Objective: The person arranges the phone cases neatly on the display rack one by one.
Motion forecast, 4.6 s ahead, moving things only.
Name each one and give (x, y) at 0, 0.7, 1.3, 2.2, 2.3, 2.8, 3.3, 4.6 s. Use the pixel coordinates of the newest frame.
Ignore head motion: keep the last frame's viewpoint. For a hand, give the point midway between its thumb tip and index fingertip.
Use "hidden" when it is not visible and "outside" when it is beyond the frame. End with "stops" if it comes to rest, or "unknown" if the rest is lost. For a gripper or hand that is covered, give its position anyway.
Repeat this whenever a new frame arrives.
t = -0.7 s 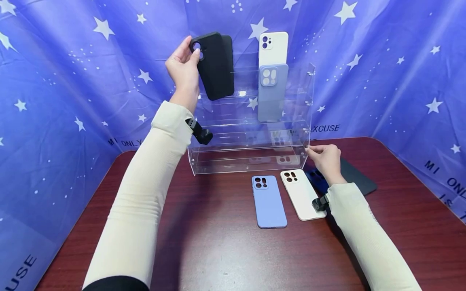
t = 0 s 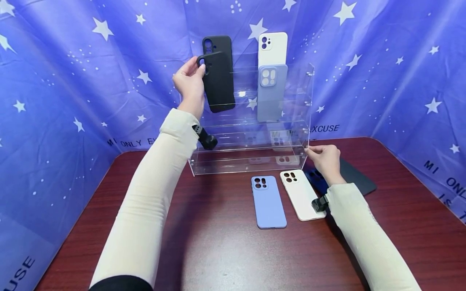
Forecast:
black phone case with round camera ring: (218, 82) (225, 98) stops
left hand: (204, 59) (214, 75) (214, 77) (222, 96) (229, 107) (258, 158) (264, 179) (272, 186)

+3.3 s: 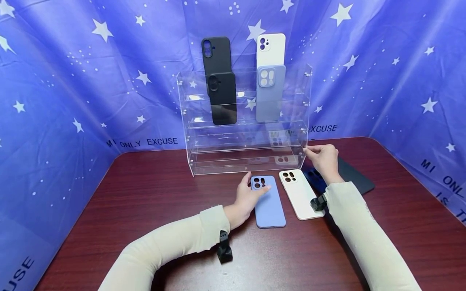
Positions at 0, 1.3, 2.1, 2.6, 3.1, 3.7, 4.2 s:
lavender-blue phone case: (268, 201) (268, 201) (266, 200) (263, 199) (259, 175) (263, 120) (267, 104)
left hand: (263, 179) (271, 186) (259, 178) (254, 173) (251, 148) (251, 94) (250, 83)

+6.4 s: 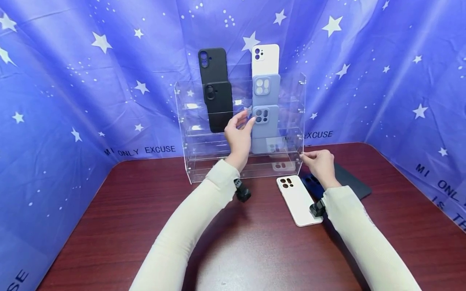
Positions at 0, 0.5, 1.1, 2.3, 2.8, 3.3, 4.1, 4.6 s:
black phone case with square camera cutout: (348, 180) (348, 180) (348, 180) (343, 180) (343, 178) (343, 167) (292, 144) (251, 123)
left hand: (253, 114) (224, 125) (180, 158) (191, 167) stops
right hand: (306, 155) (308, 153) (338, 167) (340, 173) (344, 164) (341, 151) (303, 128) (264, 109)

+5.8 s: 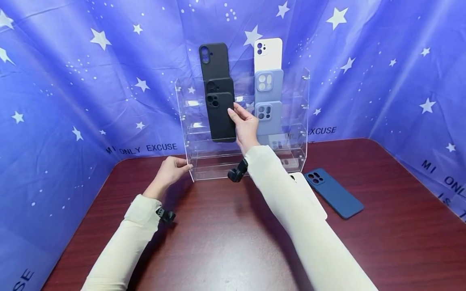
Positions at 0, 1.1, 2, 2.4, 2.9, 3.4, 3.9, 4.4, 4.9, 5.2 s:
black phone case with square camera cutout: (221, 117) (223, 131) stops
right hand: (234, 105) (235, 121) (241, 122) (272, 134) (316, 166) (329, 176) (329, 180) (327, 183) (329, 180) (333, 175)

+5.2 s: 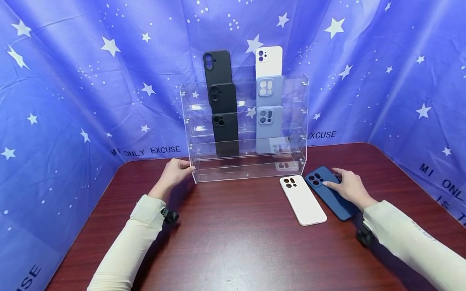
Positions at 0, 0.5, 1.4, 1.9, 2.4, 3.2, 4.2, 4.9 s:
dark blue phone case: (332, 193) (335, 196) (311, 170) (273, 152) (245, 142) (228, 147) (225, 158) (225, 158)
right hand: (332, 177) (335, 178) (320, 150) (285, 135) (258, 128) (240, 135) (237, 147) (239, 152)

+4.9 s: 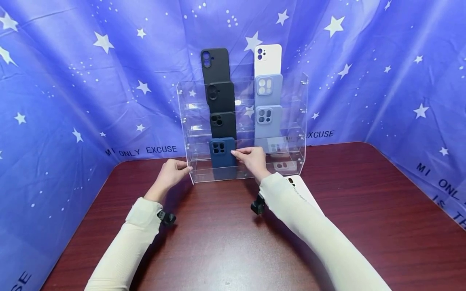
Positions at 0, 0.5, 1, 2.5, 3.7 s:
right hand: (237, 152) (250, 151) (286, 170) (300, 189) (304, 181)

